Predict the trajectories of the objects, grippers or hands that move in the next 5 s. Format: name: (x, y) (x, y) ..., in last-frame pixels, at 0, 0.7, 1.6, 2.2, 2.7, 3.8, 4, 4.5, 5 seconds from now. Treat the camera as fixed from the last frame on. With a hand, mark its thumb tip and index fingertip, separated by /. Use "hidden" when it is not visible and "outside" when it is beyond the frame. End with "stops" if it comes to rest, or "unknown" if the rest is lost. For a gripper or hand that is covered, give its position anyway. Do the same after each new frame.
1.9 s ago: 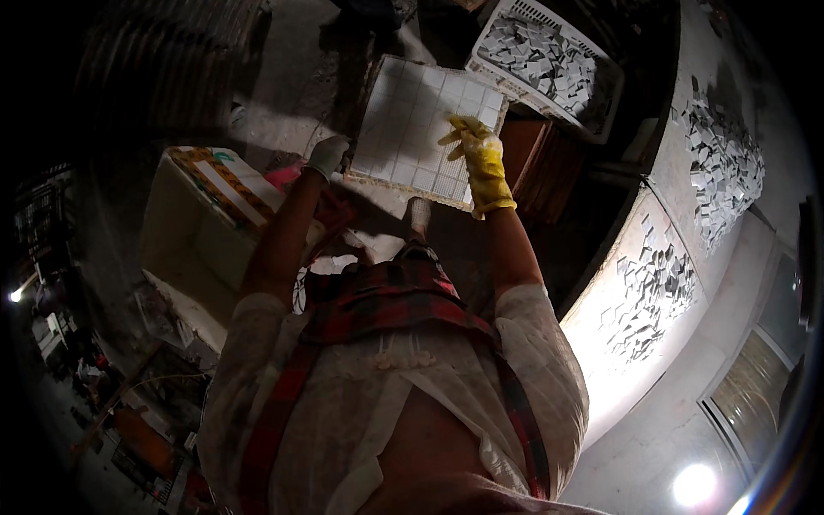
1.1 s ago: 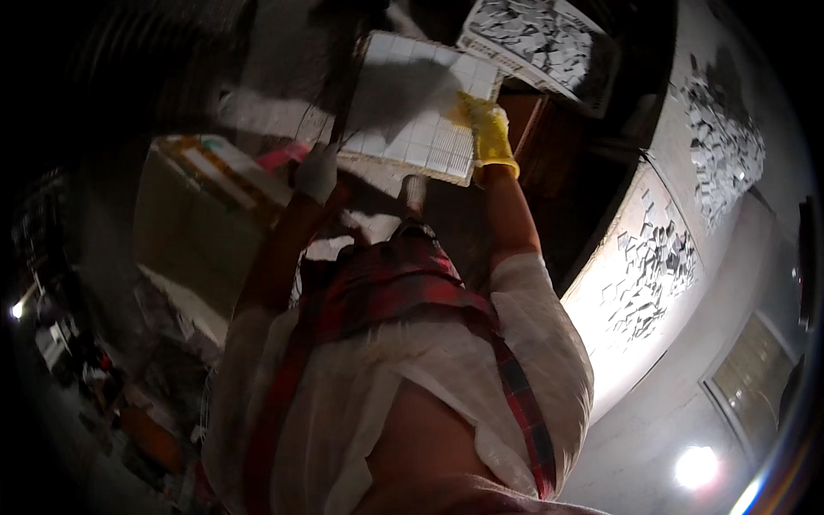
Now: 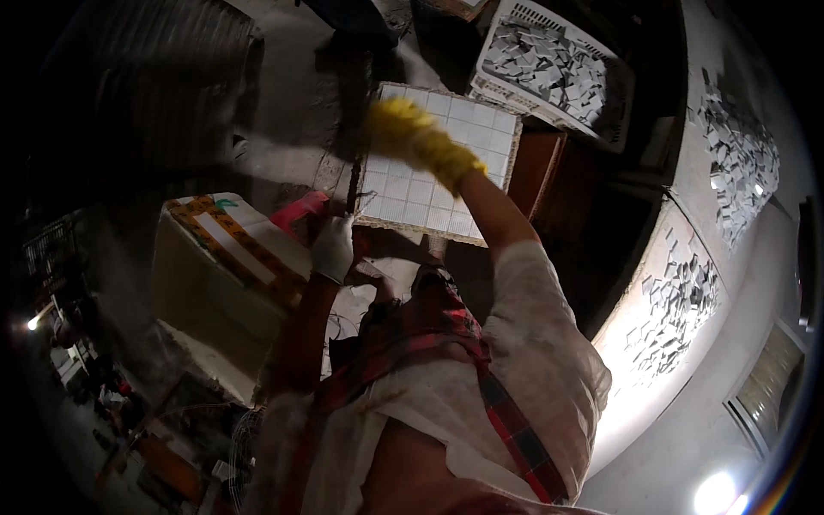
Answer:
thin metal hand tool: (358, 209) (342, 223) (291, 262) (241, 282) hidden (209, 375) (206, 377) (218, 357) (244, 335)
white mesh sheet: hidden hidden hidden hidden hidden (205, 330) (197, 273) (184, 329) (223, 322)
left hand: (346, 227)/(349, 216) (340, 243)/(342, 231) (291, 280)/(292, 266) (237, 291)/(240, 289) (258, 281)/(258, 278) (224, 382)/(216, 377) (222, 387)/(213, 383) (231, 365)/(227, 357) (250, 361)/(249, 343)
right hand: (385, 127)/(379, 122) (410, 185)/(409, 167) (456, 118)/(466, 96) (348, 232)/(332, 211) (263, 305)/(244, 278) (202, 329)/(193, 314) (210, 303)/(202, 290) (158, 307)/(163, 304) (174, 307)/(186, 284)

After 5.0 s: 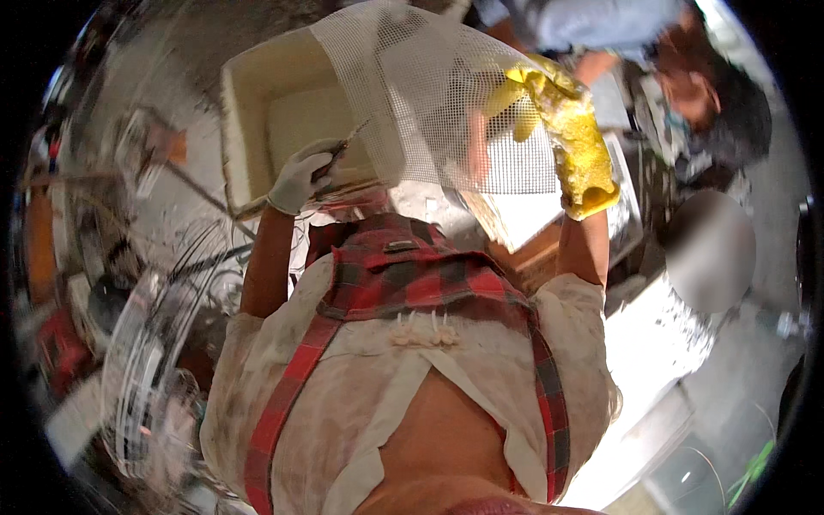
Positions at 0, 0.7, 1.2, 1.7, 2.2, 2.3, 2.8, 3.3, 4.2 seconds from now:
thin metal hand tool: (348, 139) (506, 221) (470, 155) (458, 141) (452, 142) (452, 144) (449, 158) (446, 151) (441, 163)
white mesh sheet: (431, 103) (547, 264) (521, 181) (511, 173) (507, 173) (505, 174) (509, 175) stops
left hand: (324, 161)/(338, 150) (493, 214)/(492, 219) (466, 147)/(464, 152) (454, 136)/(456, 138) (449, 138)/(452, 138) (449, 138)/(453, 138) (438, 161)/(445, 157) (430, 158)/(437, 154) (427, 172)/(433, 164)
right hand: (540, 73)/(517, 71) (591, 301)/(581, 285) (554, 210)/(544, 203) (552, 188)/(540, 182) (548, 189)/(535, 183) (546, 190)/(533, 184) (542, 188)/(530, 188) (551, 197)/(542, 196) (504, 128)/(507, 121)

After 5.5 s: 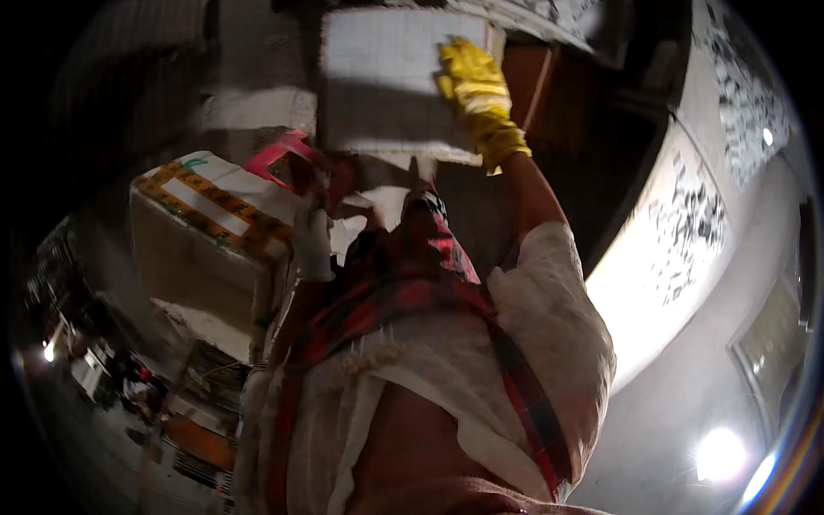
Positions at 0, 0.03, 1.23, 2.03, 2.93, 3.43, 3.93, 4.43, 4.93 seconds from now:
thin metal hand tool: (321, 189) (315, 199) (236, 229) (225, 263) (198, 303) (214, 288) (331, 197) (334, 124) (324, 103)
white mesh sheet: hidden hidden hidden hidden (177, 310) (137, 316) (406, 169) (408, 95) (401, 85)
left hand: (316, 212)/(315, 197) (311, 213)/(310, 198) (240, 243)/(242, 242) (230, 271)/(226, 265) (213, 317)/(209, 311) (216, 305)/(211, 285) (307, 225)/(324, 213) (326, 128)/(334, 125) (317, 105)/(323, 110)
right hand: (435, 71)/(440, 44) (437, 51)/(445, 25) (228, 228)/(201, 211) (241, 247)/(230, 236) (168, 276)/(157, 273) (101, 314)/(85, 317) (528, 118)/(530, 99) (488, 91)/(467, 89) (467, 69)/(450, 69)

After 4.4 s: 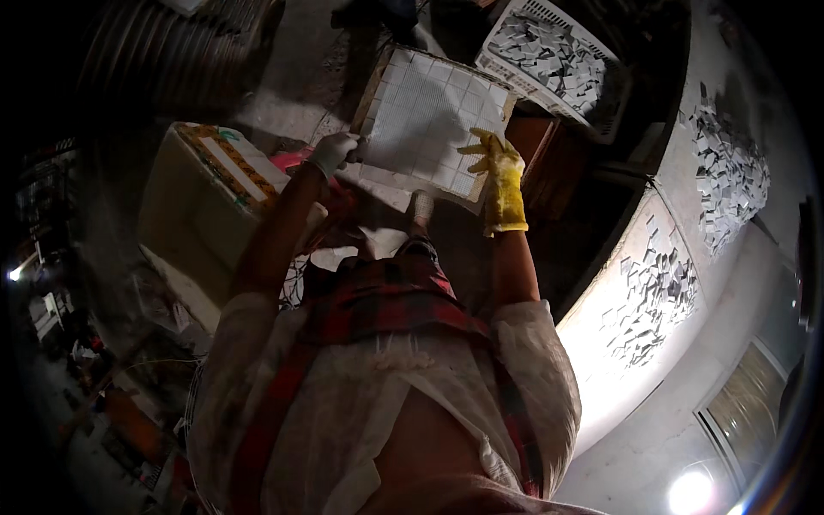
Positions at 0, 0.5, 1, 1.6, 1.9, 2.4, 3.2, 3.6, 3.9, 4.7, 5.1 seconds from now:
thin metal hand tool: (362, 140) (358, 120) (359, 122) (349, 155) (355, 153) (354, 153) (349, 150) (356, 154) (351, 153) (329, 208) (353, 199)
left hand: (355, 141)/(361, 141) (352, 120)/(355, 126) (353, 125)/(357, 129) (342, 170)/(346, 159) (346, 170)/(349, 160) (347, 168)/(348, 163) (339, 170)/(344, 151) (344, 175)/(346, 161) (342, 173)/(345, 161) (330, 212)/(333, 208) (346, 208)/(345, 195)
right hand: (495, 136)/(478, 132) (482, 118)/(467, 116) (481, 123)/(470, 122) (477, 121)/(468, 120) (476, 122)/(469, 121) (472, 121)/(464, 120) (486, 91)/(497, 99) (396, 68)/(397, 57) (408, 104)/(405, 92) (342, 134)/(342, 113) (464, 102)/(478, 82)

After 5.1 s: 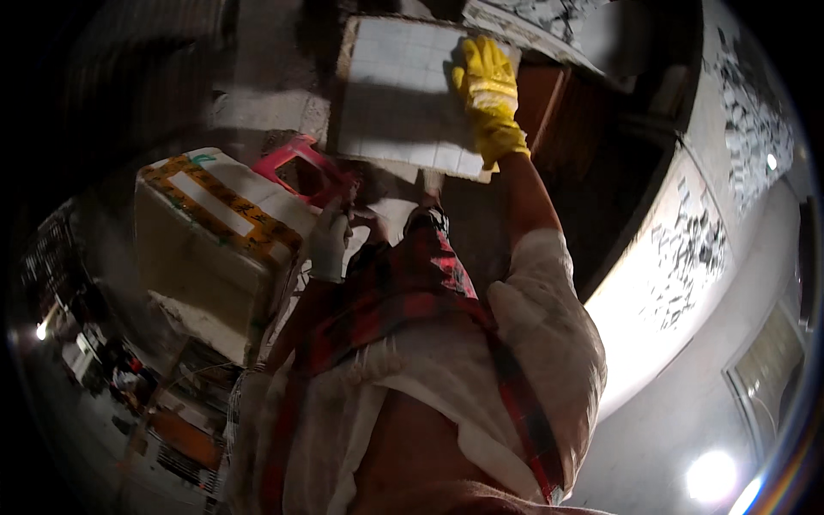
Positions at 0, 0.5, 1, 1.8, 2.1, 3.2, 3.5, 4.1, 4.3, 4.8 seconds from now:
thin metal hand tool: (348, 202) (192, 266) (228, 211) (239, 248) (236, 262) (229, 328) (221, 350) (214, 331) (213, 315) (306, 187)
white mesh sheet: hidden hidden hidden hidden hidden hidden (205, 266) (180, 259) (154, 262) (378, 150)
left hand: (341, 215)/(339, 198) (202, 276)/(196, 269) (230, 227)/(231, 224) (244, 263)/(247, 258) (249, 265)/(252, 259) (242, 338)/(234, 333) (233, 353)/(222, 352) (226, 339)/(219, 332) (215, 322)/(213, 307) (286, 213)/(300, 197)
right hand: (456, 67)/(469, 42) (350, 126)/(330, 106) (387, 120)/(379, 107) (227, 255)/(196, 236) (267, 230)/(262, 219) (254, 219)/(247, 204) (200, 247)/(188, 236) (167, 231)/(152, 233) (139, 225)/(116, 241) (490, 129)/(453, 106)

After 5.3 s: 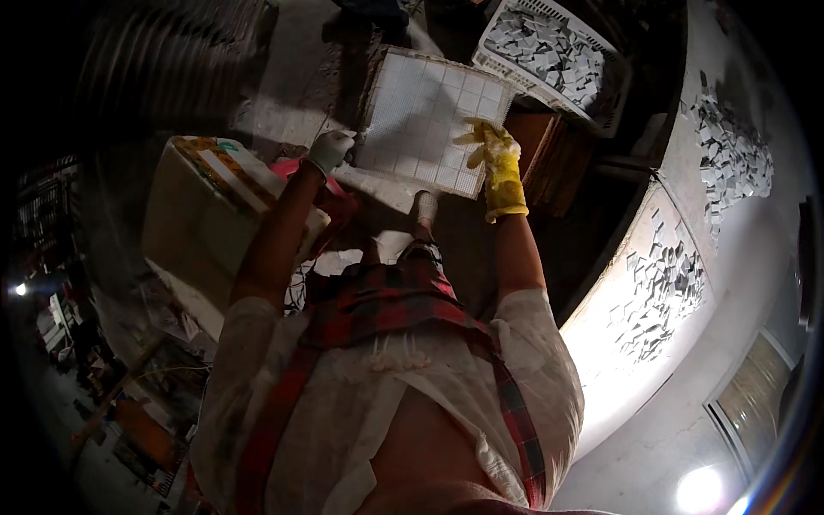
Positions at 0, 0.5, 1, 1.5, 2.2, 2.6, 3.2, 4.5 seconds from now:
thin metal hand tool: (357, 135) (354, 133) (353, 133) (353, 161) (353, 163) (354, 158) (356, 163) (337, 185)
left hand: (349, 139)/(355, 142) (349, 133)/(353, 136) (349, 135)/(355, 135) (343, 177)/(347, 163) (345, 179)/(348, 167) (341, 177)/(347, 163) (345, 185)/(348, 173) (331, 202)/(328, 187)
right hand: (484, 125)/(471, 121) (472, 117)/(464, 113) (472, 116)/(462, 111) (473, 117)/(465, 113) (481, 116)/(478, 123) (478, 141)/(480, 122) (386, 99)/(385, 92) (409, 142)/(406, 125)

